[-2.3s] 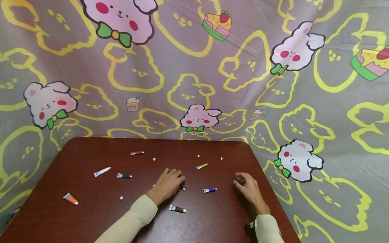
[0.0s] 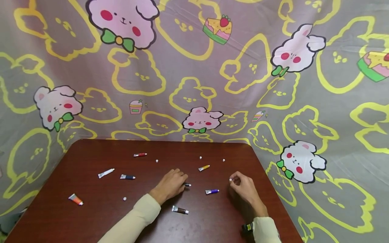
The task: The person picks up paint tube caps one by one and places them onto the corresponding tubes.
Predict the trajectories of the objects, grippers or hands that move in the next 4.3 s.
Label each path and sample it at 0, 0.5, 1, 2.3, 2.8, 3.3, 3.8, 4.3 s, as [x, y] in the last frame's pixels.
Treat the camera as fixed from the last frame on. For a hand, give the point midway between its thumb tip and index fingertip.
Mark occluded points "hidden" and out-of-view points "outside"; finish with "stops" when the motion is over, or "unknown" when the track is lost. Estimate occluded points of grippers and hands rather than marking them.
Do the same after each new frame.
small white cap: [230, 180] [226, 179] [219, 181] [203, 185] [200, 186] stops
right hand: [231, 182] [226, 182] [219, 183] [202, 186] [199, 187] [197, 188] [196, 188] [199, 187]

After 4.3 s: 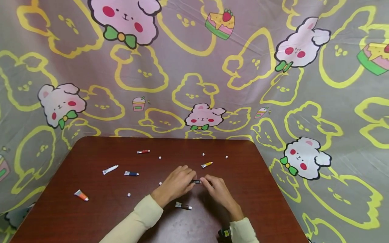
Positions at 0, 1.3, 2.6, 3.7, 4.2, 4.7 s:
right hand: [202, 184] [203, 182] [205, 184] [204, 183] [204, 183] [209, 179]

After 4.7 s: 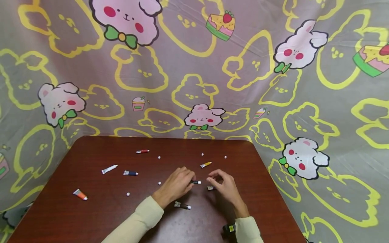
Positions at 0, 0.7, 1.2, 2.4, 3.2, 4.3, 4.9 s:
black paint tube: [195, 182] [190, 184] [188, 185] [186, 186] stops
small white cap: [199, 182] [194, 185] [192, 186] stops
left hand: [193, 183] [188, 184] [185, 185] [184, 185] [181, 184] [154, 178] [139, 174]
right hand: [208, 178] [214, 172] [219, 166] [221, 161] [223, 160] [226, 158] [227, 158]

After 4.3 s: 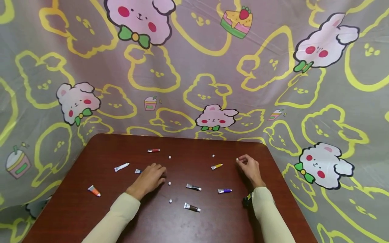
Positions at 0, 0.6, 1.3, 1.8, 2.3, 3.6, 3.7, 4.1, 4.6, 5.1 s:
dark blue paint tube: [139, 171] [147, 173] [145, 172] [144, 172] [145, 172] [155, 171] [156, 171] [160, 171] [166, 172] [173, 173]
small white cap: [237, 159] [237, 159] [237, 159] [237, 160] [237, 161] [236, 164] [235, 164] [232, 164] [229, 167] [224, 169]
left hand: [164, 178] [150, 174] [143, 173] [142, 174] [141, 173] [151, 171] [152, 171] [157, 172] [163, 173] [170, 174]
right hand: [238, 161] [239, 160] [237, 160] [236, 161] [237, 162] [235, 165] [234, 165] [230, 166] [228, 169] [223, 170]

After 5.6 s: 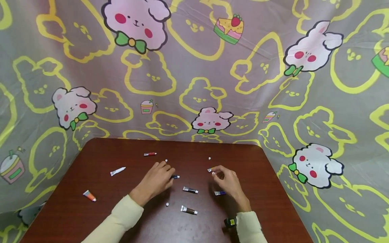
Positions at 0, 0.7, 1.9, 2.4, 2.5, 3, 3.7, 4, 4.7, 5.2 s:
dark blue paint tube: [175, 177] [180, 178] [185, 182] [185, 182] [185, 182] [187, 182] stops
small white cap: [213, 173] [206, 177] [192, 182] [189, 183] [190, 182] [191, 183] stops
left hand: [171, 177] [176, 179] [182, 183] [182, 184] [182, 184] [184, 183] stops
right hand: [212, 174] [205, 179] [191, 184] [188, 184] [188, 184] [192, 184] [190, 184] [191, 183] stops

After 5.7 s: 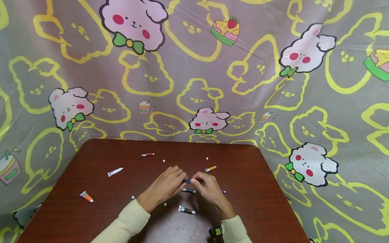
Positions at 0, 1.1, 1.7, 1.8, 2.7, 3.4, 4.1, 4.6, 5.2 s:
dark blue paint tube: [187, 181] [173, 188] [162, 192] [161, 193] [156, 196] stops
small white cap: [191, 181] [178, 188] [167, 192] [165, 193] [160, 197] stops
left hand: [185, 183] [170, 189] [160, 193] [159, 193] [153, 197] [153, 198] [151, 198] [145, 196] [127, 195]
right hand: [191, 182] [192, 181] [195, 177] [195, 177] [197, 176] [201, 175] [204, 172] [204, 171] [205, 169]

